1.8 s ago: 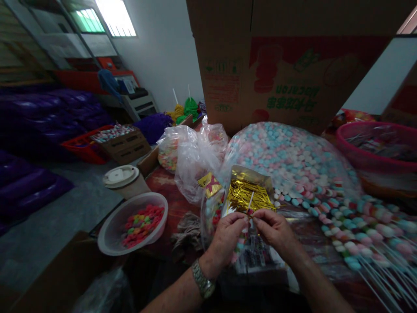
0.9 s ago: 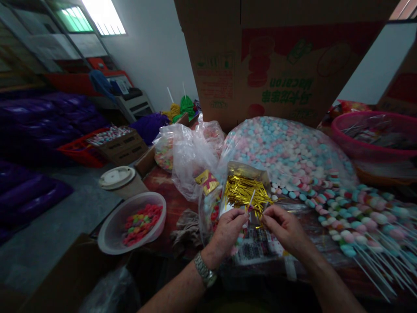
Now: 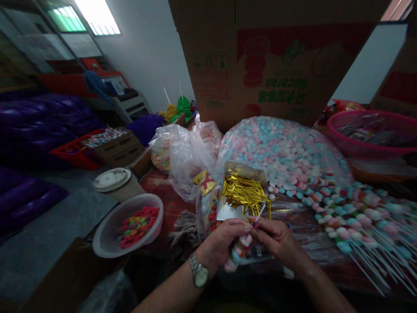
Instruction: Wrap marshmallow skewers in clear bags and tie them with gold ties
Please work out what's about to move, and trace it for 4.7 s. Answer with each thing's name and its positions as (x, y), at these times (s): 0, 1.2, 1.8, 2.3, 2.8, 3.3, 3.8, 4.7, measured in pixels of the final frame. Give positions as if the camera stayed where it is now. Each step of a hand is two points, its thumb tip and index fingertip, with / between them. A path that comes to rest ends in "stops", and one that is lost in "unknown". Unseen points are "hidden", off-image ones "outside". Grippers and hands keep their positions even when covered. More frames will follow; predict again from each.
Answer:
wrapped marshmallow skewer: (244, 242) (256, 209) hidden hidden hidden hidden hidden hidden
clear printed bag: hidden (285, 235) (281, 235) (306, 238) (287, 237) (279, 220) (278, 223) (286, 247)
pink and white marshmallow skewer: hidden hidden hidden hidden hidden (349, 226) (352, 232) (301, 254)
left hand: (252, 229)/(250, 234) (262, 229)/(264, 232) (288, 228)/(282, 225) (297, 227)/(293, 231) (283, 242)/(280, 243) (270, 222)/(271, 225) (270, 223)/(270, 226) (302, 277)/(288, 253)
right hand: (251, 230)/(245, 232) (251, 232)/(253, 248) unknown

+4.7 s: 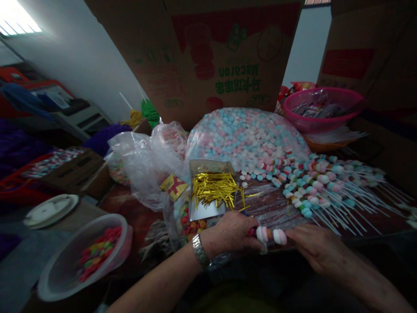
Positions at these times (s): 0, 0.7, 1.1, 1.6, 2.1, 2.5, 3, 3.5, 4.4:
clear printed bag: (251, 232) (242, 222) (232, 217) (230, 217) (228, 215) (229, 214) (225, 212) (227, 213) (229, 208)
pink and white marshmallow skewer: (266, 234) (249, 226) (239, 223) (235, 223) (233, 220) (233, 217) (230, 214) (231, 214) (236, 212)
left hand: (267, 255)/(256, 237) (227, 204)/(222, 197) (224, 195)/(229, 201) (221, 196)/(226, 193) (220, 194)/(229, 203) (219, 191)/(225, 191) (218, 190)/(227, 201) (224, 193)/(231, 204) (216, 191)/(226, 199)
right hand: (294, 239)/(286, 246) (266, 241)/(262, 251) (262, 243)/(252, 237) (249, 237)/(249, 253) (250, 238)/(243, 241) (246, 231)/(247, 248) (245, 230)/(241, 239) (243, 229)/(241, 238) (251, 231)/(255, 248)

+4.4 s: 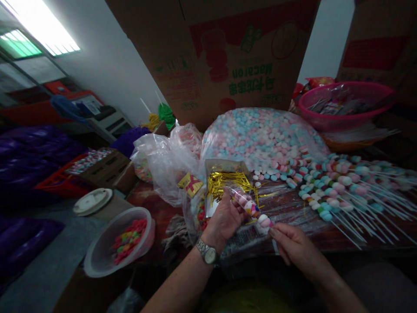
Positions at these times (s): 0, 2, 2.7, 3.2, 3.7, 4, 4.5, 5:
clear printed bag: (246, 204) (246, 200) (243, 232) (240, 252) (232, 238) (228, 230) (232, 235) (239, 245)
pink and white marshmallow skewer: (251, 210) (247, 201) (243, 232) (240, 252) (232, 238) (228, 230) (232, 235) (239, 245)
gold twist tie: hidden hidden hidden hidden (256, 208) (254, 208) (257, 197) (241, 221)
left hand: (232, 188)/(242, 196) (273, 247)/(267, 241) (254, 219)/(257, 226) (257, 238)/(256, 248) (260, 267)/(251, 265) (237, 227)/(238, 233) (238, 217)/(238, 220) (246, 225)/(246, 235)
right hand: (268, 229)/(271, 246) (267, 223)/(265, 234) (267, 215)/(265, 200) (260, 226)/(256, 233) (260, 271)/(264, 285) (259, 211)/(258, 222) (264, 205)/(261, 209) (243, 222)/(250, 231)

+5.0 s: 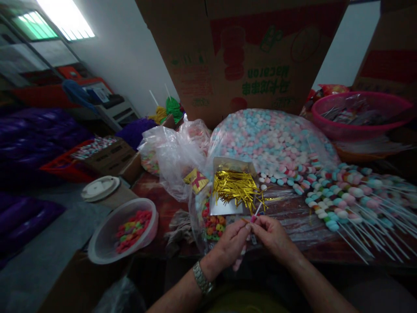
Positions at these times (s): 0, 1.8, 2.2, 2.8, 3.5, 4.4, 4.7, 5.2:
clear printed bag: (260, 232) (260, 232) (265, 225) (266, 205) (276, 218) (269, 216) (272, 220) (283, 230)
blue-tipped marshmallow skewer: hidden hidden hidden hidden hidden (305, 218) (314, 219) (304, 238)
left hand: (252, 227)/(251, 237) (264, 236)/(259, 229) (257, 222)/(255, 225) (264, 208)/(263, 212) (272, 223)/(268, 229) (260, 217)/(266, 211) (261, 220)/(270, 212) (276, 228)/(280, 223)

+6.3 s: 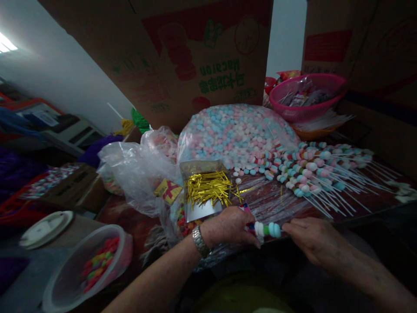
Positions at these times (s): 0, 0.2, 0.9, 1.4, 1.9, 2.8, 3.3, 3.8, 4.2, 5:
clear printed bag: (247, 228) (251, 225) (229, 212) (229, 212) (224, 205) (225, 205) (229, 211) (221, 202) (218, 197) (225, 226)
blue-tipped marshmallow skewer: (262, 229) (255, 225) (234, 216) (233, 216) (229, 211) (225, 205) (229, 211) (221, 202) (218, 197) (225, 226)
left hand: (261, 250)/(254, 235) (265, 242)/(263, 218) (216, 186)/(224, 192) (213, 191)/(225, 199) (228, 201)/(237, 208) (227, 193)/(231, 204) (210, 181)/(209, 190) (234, 196)/(237, 207) (244, 207)/(255, 215) (233, 213)/(237, 221)
right hand: (293, 233)/(282, 238) (276, 232)/(272, 240) (249, 234)/(249, 246) (249, 234)/(247, 243) (241, 230)/(245, 243) (246, 232)/(242, 240) (251, 233)/(250, 244) (246, 227)/(239, 224) (246, 221)/(240, 226) (243, 216)/(242, 206)

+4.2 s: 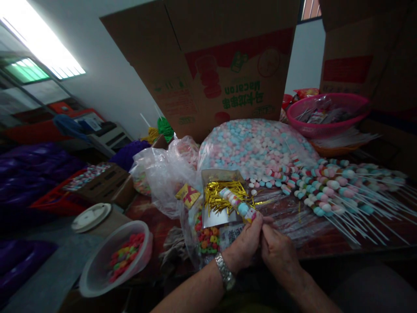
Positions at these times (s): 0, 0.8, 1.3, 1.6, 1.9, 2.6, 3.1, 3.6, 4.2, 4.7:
clear printed bag: (238, 204) (244, 234) (240, 256) (230, 277) (232, 246) (219, 240) (223, 240) (224, 243) (234, 236) (245, 210)
blue-tipped marshmallow skewer: (238, 204) (244, 234) (240, 256) (230, 277) (232, 246) (219, 240) (223, 240) (224, 243) (234, 236) (245, 210)
gold twist tie: hidden hidden hidden hidden hidden (245, 186) (228, 222) (240, 222) (259, 206) (260, 198)
left hand: (264, 217)/(274, 227) (253, 222)/(257, 230) (256, 238)/(260, 245) (254, 239)/(255, 235) (252, 266)/(254, 263) (223, 226)/(225, 229) (228, 223)/(230, 225) (228, 221)/(229, 221) (238, 217)/(239, 216) (252, 192)/(251, 193)
right hand: (264, 232)/(258, 237) (263, 226)/(261, 216) (260, 226)/(256, 230) (261, 258)/(248, 251) (255, 263)/(263, 281) (246, 196)/(244, 199) (234, 222)/(238, 228) (243, 224)/(241, 221) (267, 209)/(266, 205) (267, 200)/(262, 193)

